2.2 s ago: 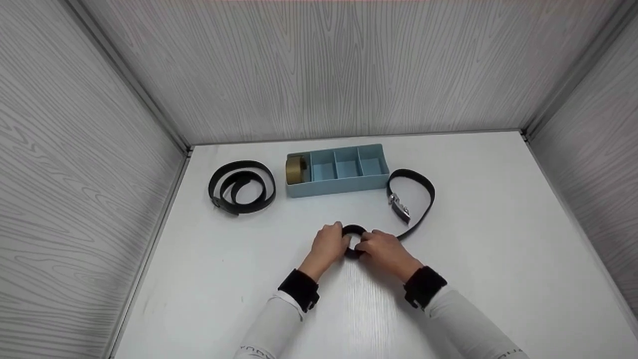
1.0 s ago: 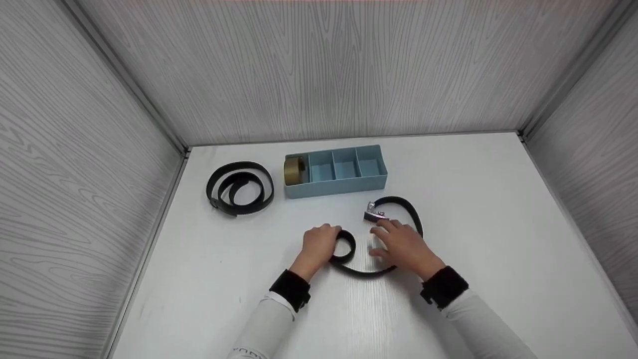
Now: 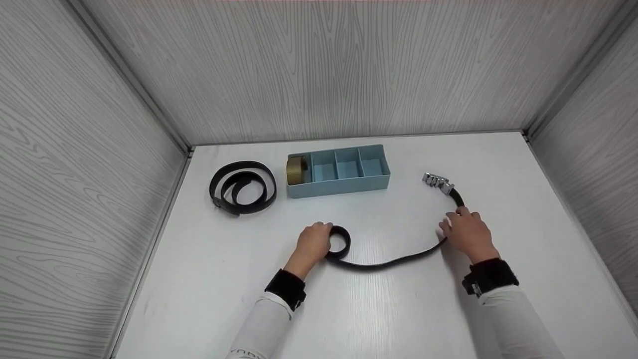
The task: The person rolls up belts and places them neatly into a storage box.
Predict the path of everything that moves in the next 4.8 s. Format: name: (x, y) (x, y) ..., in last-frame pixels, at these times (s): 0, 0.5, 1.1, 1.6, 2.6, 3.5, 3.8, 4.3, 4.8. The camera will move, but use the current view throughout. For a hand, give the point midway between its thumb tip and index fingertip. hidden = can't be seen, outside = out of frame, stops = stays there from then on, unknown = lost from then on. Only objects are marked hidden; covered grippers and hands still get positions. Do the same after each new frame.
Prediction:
black belt with silver buckle: (389, 247) (389, 245) (388, 236) (388, 237) (384, 235) (378, 236) (375, 236) stops
left hand: (325, 228) (325, 228) (336, 232) (341, 231) (337, 230) (336, 236) (338, 231) (339, 226) (342, 226)
right hand: (440, 216) (363, 260) (360, 250) (357, 251) stops

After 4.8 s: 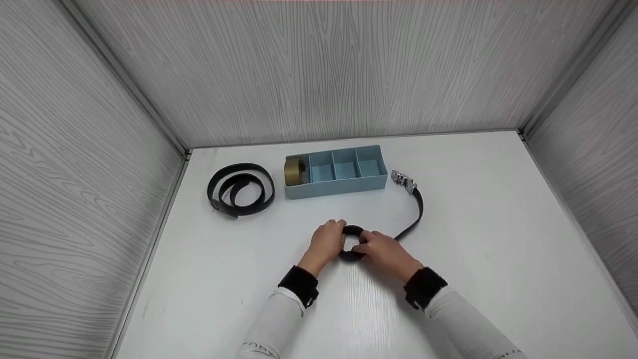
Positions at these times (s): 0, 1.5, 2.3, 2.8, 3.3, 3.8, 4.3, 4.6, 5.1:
black belt with silver buckle: (369, 234) (363, 240) (364, 249) (360, 249) (360, 247) (357, 246) (359, 247) stops
left hand: (340, 227) (340, 230) (351, 237) (353, 234) (354, 234) (338, 235) (346, 235) (348, 232) (342, 232)
right hand: (353, 247) (370, 240) (389, 240) (373, 254) (366, 241) (364, 245) (366, 246) stops

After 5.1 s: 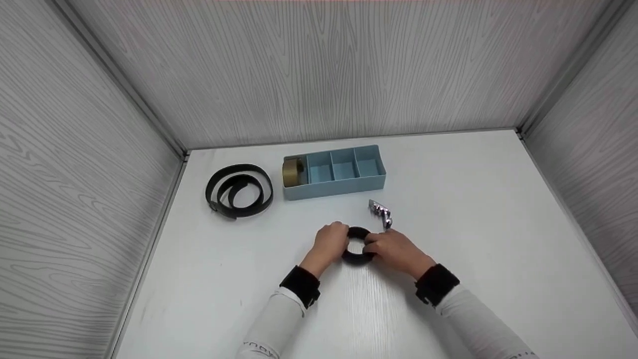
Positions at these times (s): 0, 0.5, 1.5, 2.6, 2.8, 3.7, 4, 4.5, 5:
black belt with silver buckle: (361, 243) (357, 245) (355, 248) (360, 244) (367, 239) (370, 245) (359, 236) (342, 220) (339, 215)
left hand: (341, 232) (342, 231) (346, 228) (352, 229) (356, 230) (363, 238) (351, 228) (333, 213) (331, 207)
right hand: (365, 250) (362, 252) (360, 252) (366, 247) (370, 239) (367, 229) (369, 207) (375, 183) (381, 192)

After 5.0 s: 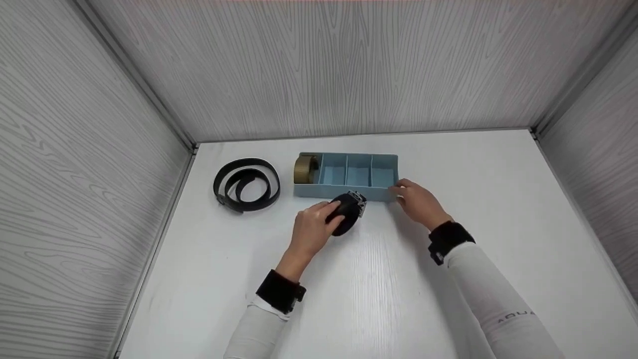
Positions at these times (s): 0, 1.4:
black belt with silver buckle: (346, 212) (346, 171)
blue divided storage box: (347, 177) (358, 187)
left hand: (338, 204) (343, 165)
right hand: (389, 190) (398, 205)

